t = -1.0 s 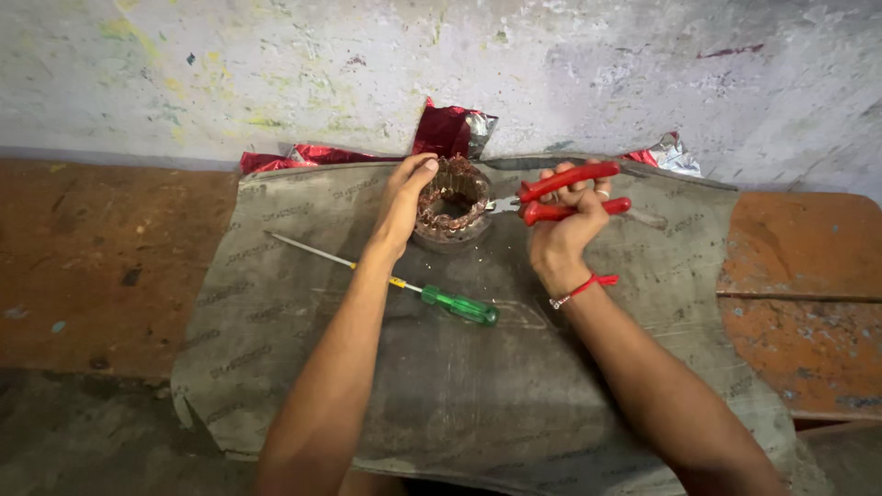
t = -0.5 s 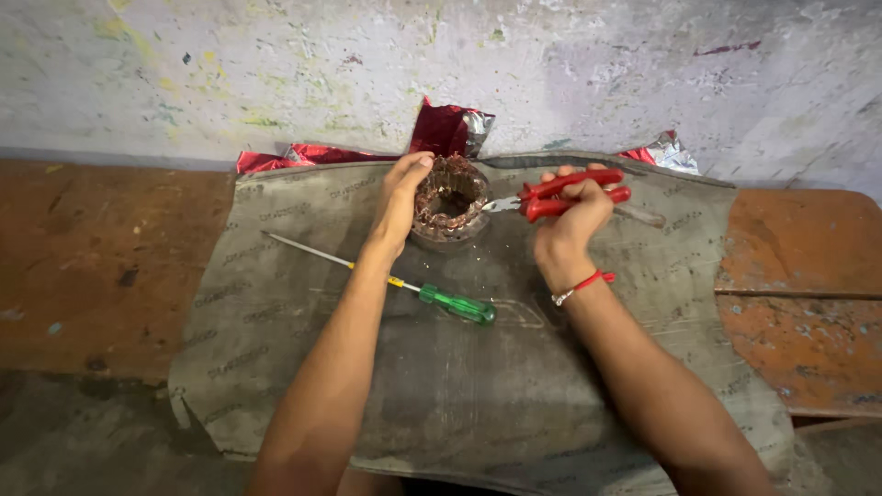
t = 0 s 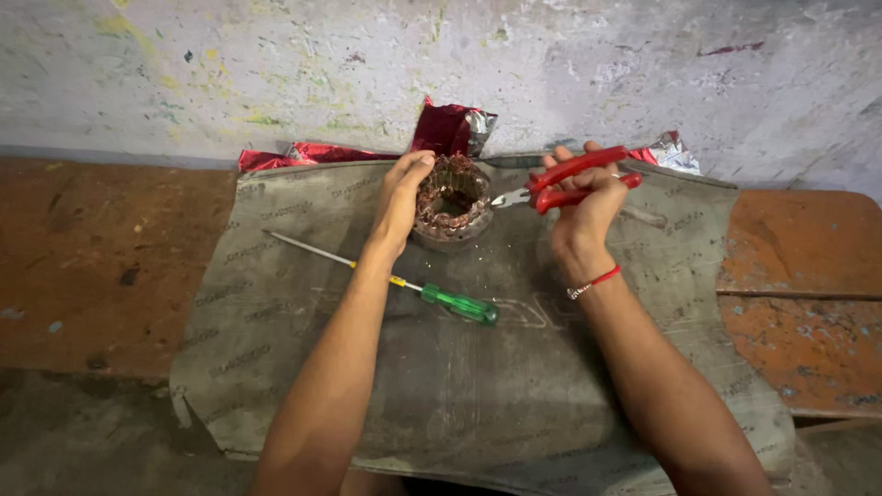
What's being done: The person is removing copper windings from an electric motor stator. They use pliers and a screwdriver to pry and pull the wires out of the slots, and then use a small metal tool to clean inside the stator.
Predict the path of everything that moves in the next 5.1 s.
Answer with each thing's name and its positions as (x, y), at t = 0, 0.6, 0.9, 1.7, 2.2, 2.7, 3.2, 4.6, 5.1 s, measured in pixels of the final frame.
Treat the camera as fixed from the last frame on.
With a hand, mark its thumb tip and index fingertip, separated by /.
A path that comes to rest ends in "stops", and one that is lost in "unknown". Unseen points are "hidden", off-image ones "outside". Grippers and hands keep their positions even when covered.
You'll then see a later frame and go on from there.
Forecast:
red-handled cutting pliers: (562, 186) (554, 181) (552, 184) (555, 186) (557, 181) (550, 184) (553, 185) (545, 180) (559, 184)
right hand: (583, 178)/(589, 145) (574, 180)/(586, 146) (567, 186)/(583, 151) (571, 181)/(583, 156) (577, 178)/(586, 153) (572, 185)/(581, 151) (567, 183)/(574, 147) (549, 180)/(563, 146) (576, 170)/(580, 160)

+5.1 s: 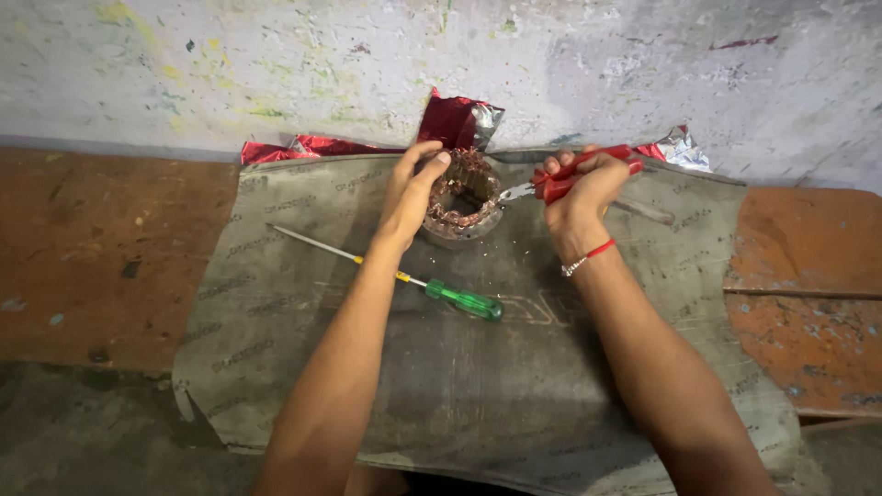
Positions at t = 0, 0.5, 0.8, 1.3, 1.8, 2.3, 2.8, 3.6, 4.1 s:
red-handled cutting pliers: (566, 176) (582, 169) (580, 164) (580, 167) (564, 166) (552, 168) (555, 180) (556, 168) (550, 171)
motor stator with copper windings: (459, 197) (455, 197) (453, 194) (445, 185) stops
left hand: (442, 158)/(440, 145) (403, 161)/(403, 182) (402, 178)/(409, 174) (402, 163)/(402, 152) (401, 162)/(407, 152) (404, 163)/(409, 152) (406, 163)/(411, 153) (401, 157)/(409, 153) (403, 156)/(409, 152)
right hand: (584, 163)/(588, 152) (607, 157)/(613, 134) (581, 156)/(596, 120) (592, 157)/(603, 119) (597, 160)/(597, 128) (582, 167)/(583, 131) (579, 171)/(588, 151) (583, 166)/(586, 130) (574, 173)/(587, 136)

